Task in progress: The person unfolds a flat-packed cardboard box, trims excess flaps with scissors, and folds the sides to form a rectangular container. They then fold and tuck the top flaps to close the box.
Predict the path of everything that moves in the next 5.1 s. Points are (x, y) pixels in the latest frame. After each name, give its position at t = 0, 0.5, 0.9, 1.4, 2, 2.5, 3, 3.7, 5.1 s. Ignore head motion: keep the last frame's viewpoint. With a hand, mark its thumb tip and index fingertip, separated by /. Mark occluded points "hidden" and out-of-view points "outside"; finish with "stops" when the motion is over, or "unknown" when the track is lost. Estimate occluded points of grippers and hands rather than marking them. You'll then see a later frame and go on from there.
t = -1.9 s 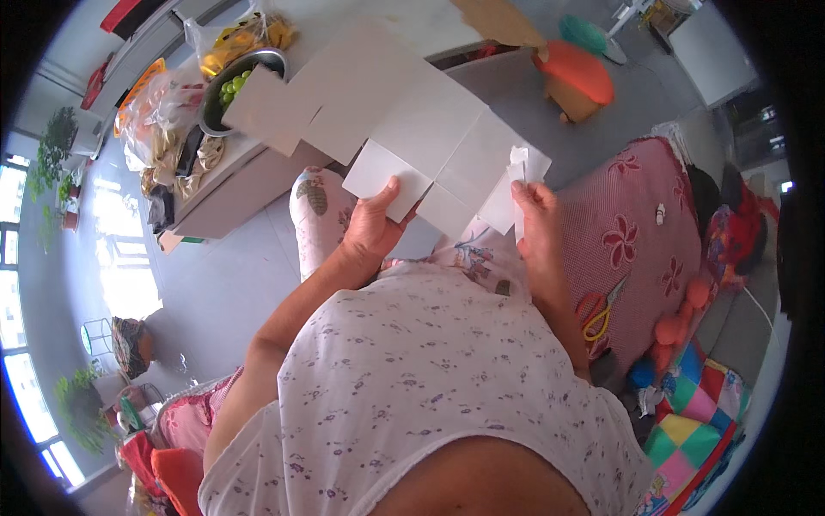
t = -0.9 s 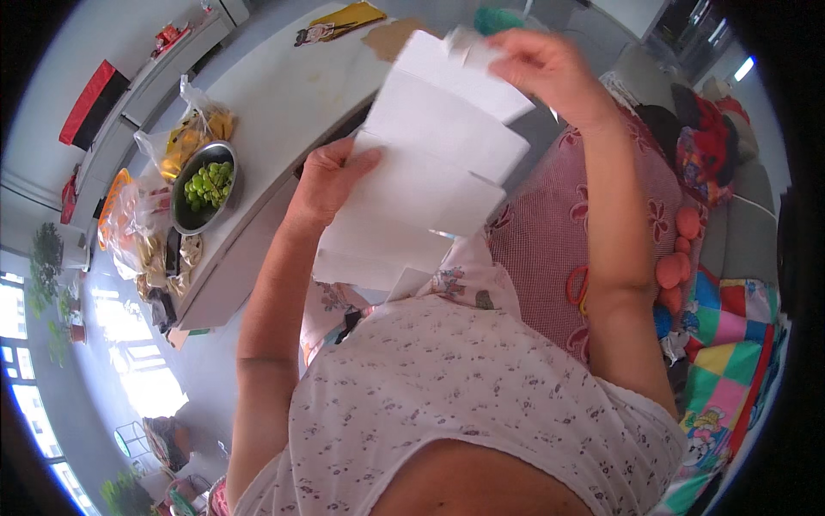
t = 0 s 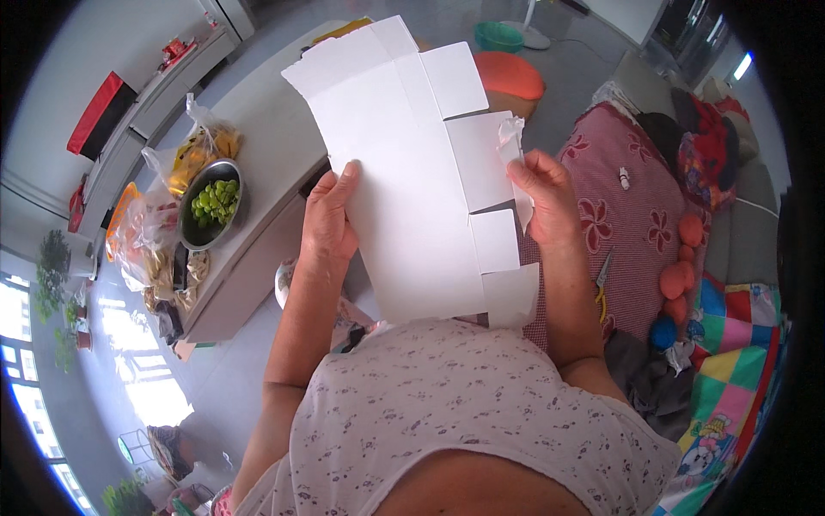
flattened red and white cardboard box: (406, 181) (406, 183) (396, 174) (439, 199) (413, 181) (420, 188) (560, 245) (464, 214) (453, 183)
torn cardboard strip: (514, 155) (548, 150) (596, 183) (593, 173) (590, 157) (495, 163) (498, 189) (500, 225) (541, 137)
left hand: (353, 167)/(362, 171) (363, 184)/(386, 186) (345, 179)/(371, 175) (391, 191)/(415, 193) (379, 186)/(400, 186) (390, 197)/(405, 193) (450, 285)/(467, 240) (441, 218)/(445, 207) (436, 210)/(440, 203)
right hand: (514, 168)/(517, 171) (545, 150)/(541, 154) (591, 193)/(583, 191) (539, 172)/(522, 171) (585, 147)/(568, 139) (486, 178)/(476, 170) (501, 205)/(500, 187) (515, 185)/(505, 194) (502, 141)/(503, 138)

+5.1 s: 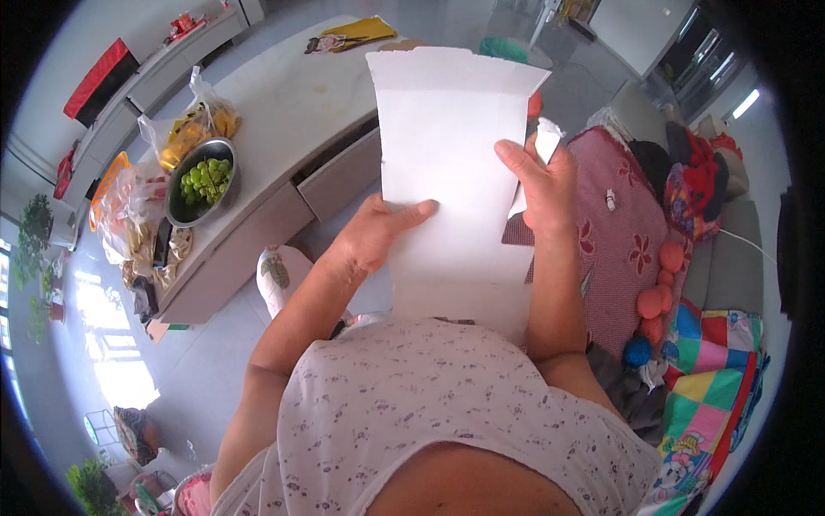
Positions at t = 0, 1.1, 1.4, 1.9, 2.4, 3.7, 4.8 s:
flattened red and white cardboard box: (454, 181) (426, 176) (425, 177) (412, 165) (406, 149) (398, 149) (377, 149)
torn cardboard strip: (543, 146) (552, 179) (512, 186) (502, 196) hidden hidden (562, 248)
left hand: (434, 205)/(437, 200) (397, 181)/(396, 171) (401, 184)/(402, 171) (391, 184)/(389, 169) (393, 179)/(396, 166) (382, 180)/(403, 175) (394, 200)/(411, 191)
right hand: (506, 145)/(506, 143) (523, 198)/(507, 193) (510, 206)/(491, 198) (522, 205)/(504, 181) (534, 225)/(517, 168) (486, 224)/(496, 196) (547, 226)/(548, 214)

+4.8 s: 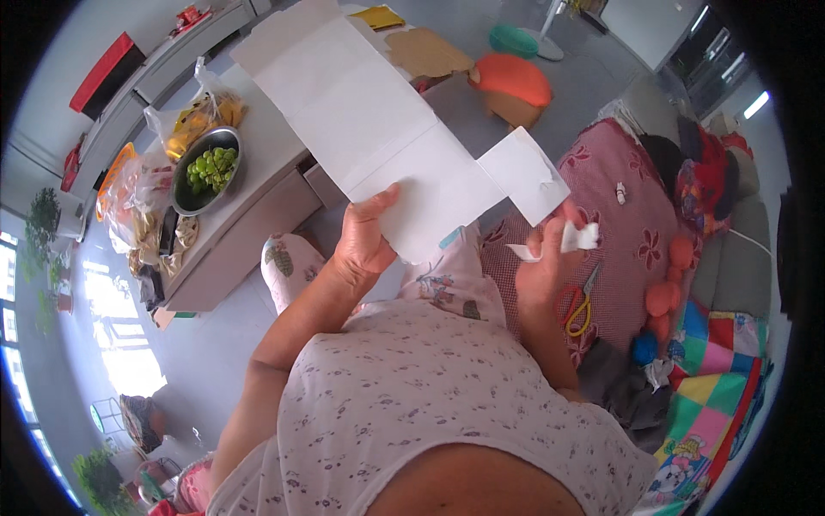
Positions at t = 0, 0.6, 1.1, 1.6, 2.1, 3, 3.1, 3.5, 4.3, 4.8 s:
flattened red and white cardboard box: (380, 135) (379, 141) (408, 150) (405, 151) (419, 137) (415, 152) (410, 150) (374, 169) (347, 184) (313, 156)
torn cardboard strip: (570, 240) (515, 222) (512, 233) (528, 240) (526, 239) (553, 272) (542, 289) (532, 305) (550, 291) (524, 325)
left hand: (397, 187)/(415, 179) (398, 202)/(409, 185) (414, 218)/(426, 192) (416, 211)/(422, 188) (435, 221)/(436, 200) (416, 231)/(416, 212) (412, 229)/(411, 209) (360, 213)/(355, 187) (329, 210)/(351, 201) (344, 205)/(372, 211)
right hand: (554, 216)/(555, 204) (490, 226)/(503, 200) (481, 238)/(479, 225) (493, 236)/(491, 233) (498, 233)/(497, 231) (516, 259)/(528, 255) (510, 266)/(524, 263) (509, 274)/(513, 264) (537, 295)/(553, 298) (551, 297)/(566, 299)

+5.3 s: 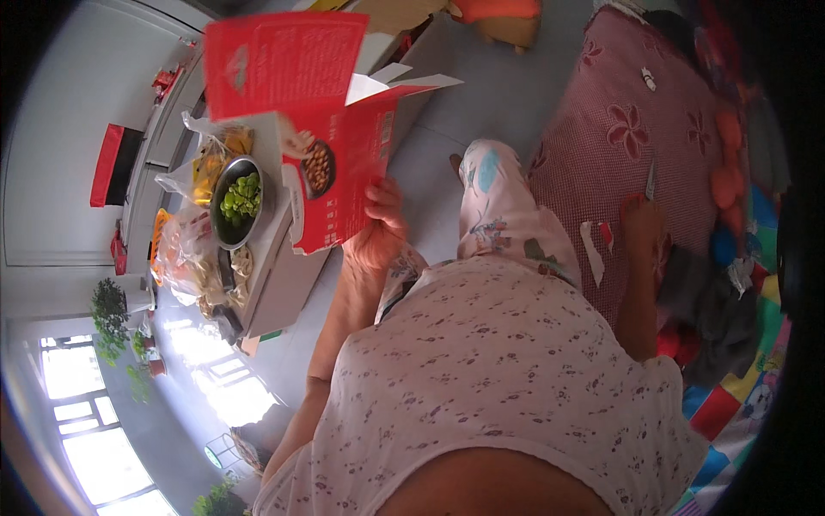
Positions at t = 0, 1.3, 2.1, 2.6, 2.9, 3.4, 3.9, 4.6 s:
flattened red and white cardboard box: (322, 135) (349, 147) (355, 151) (353, 148) (353, 144) (365, 145) (353, 121) (392, 113)
red and yellow handled scissors: (648, 196) (616, 198) (628, 201) (626, 204) (629, 206) (650, 210) (587, 216) (596, 248)
left hand: (354, 177)/(379, 170) (357, 191)/(350, 169) (364, 195)/(358, 171) (362, 185)/(357, 168) (356, 184)/(354, 167) (361, 182)/(361, 168) (377, 154)/(365, 136) (393, 153)/(385, 131)
right hand: (635, 201)/(644, 209) (612, 217)/(623, 199) (636, 215)/(627, 188) (616, 228)/(625, 193) (620, 218)/(632, 191) (641, 214)/(646, 221) (580, 237)/(568, 216) (586, 274)/(578, 229)

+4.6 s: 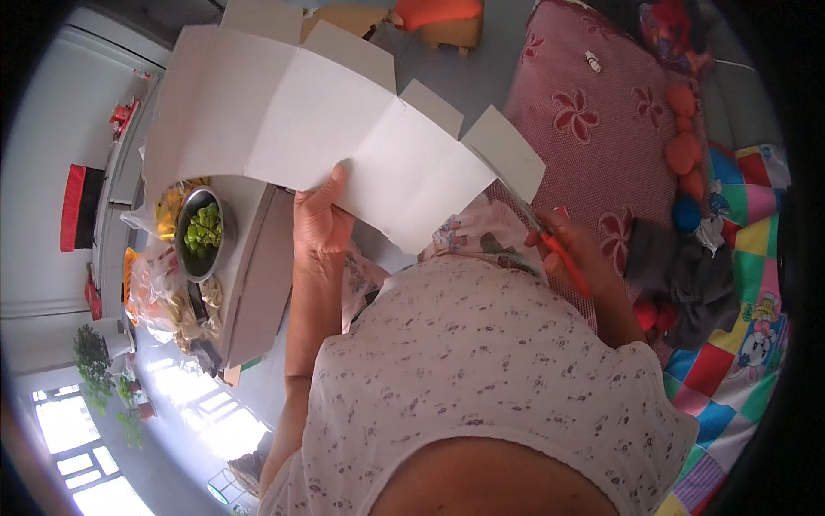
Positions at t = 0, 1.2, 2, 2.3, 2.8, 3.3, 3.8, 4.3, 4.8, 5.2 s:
flattened red and white cardboard box: (335, 129) (372, 117) (399, 117) (397, 114) (393, 109) (395, 111) (393, 113) (396, 114) (416, 121) (395, 129)
red and yellow handled scissors: (539, 230) (556, 249) (553, 255) (553, 257) (553, 252) (556, 257) (549, 257) (548, 259) (551, 256) (570, 227)
left hand: (339, 167)/(331, 147) (380, 160)/(372, 137) (406, 157)/(399, 138) unknown
right hand: (543, 258)/(531, 216) (550, 274)/(545, 237) (565, 266)/(543, 259) (569, 276)/(541, 258) (568, 280)/(539, 253) (570, 288)/(539, 250) (575, 288)/(534, 255) (539, 279)/(531, 252) (550, 282)/(539, 254) (580, 225)/(555, 226)

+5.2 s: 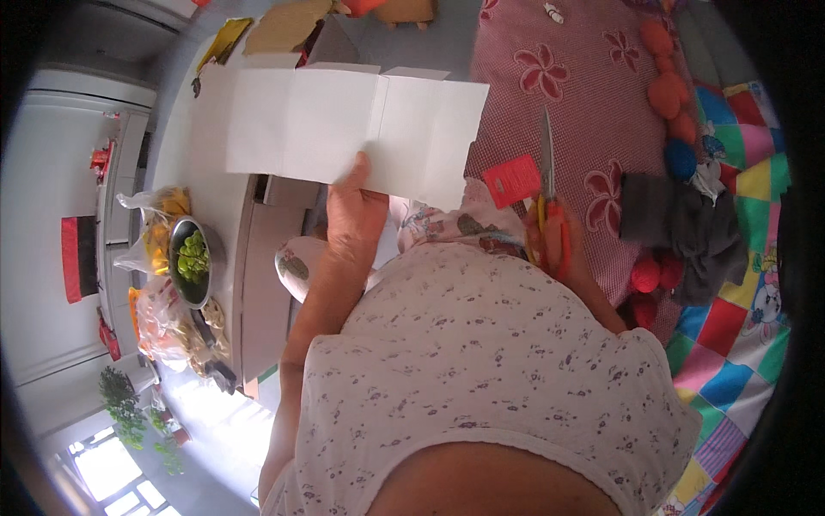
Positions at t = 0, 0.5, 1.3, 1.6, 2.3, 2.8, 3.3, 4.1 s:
flattened red and white cardboard box: (342, 129) (343, 131) (282, 131) (282, 131) (296, 133) (289, 131) (294, 135) (319, 136)
red and yellow handled scissors: (548, 196) (512, 121) (502, 179) (508, 183) (505, 181) (501, 174) (503, 179) (515, 177)
left hand: (363, 156)/(363, 143) (342, 161)/(385, 140) (281, 171)/(316, 135) (276, 173)/(305, 138) (291, 175)/(328, 136) (292, 174)/(328, 133) (299, 169)/(338, 132) (328, 168)/(373, 137)
right hand: (558, 194)/(533, 197) (487, 156)/(489, 151) (522, 195)/(486, 173) (519, 200)/(494, 179) (513, 185)/(488, 162) (499, 209)/(486, 165) (496, 210)/(490, 171) (519, 182)/(498, 168)

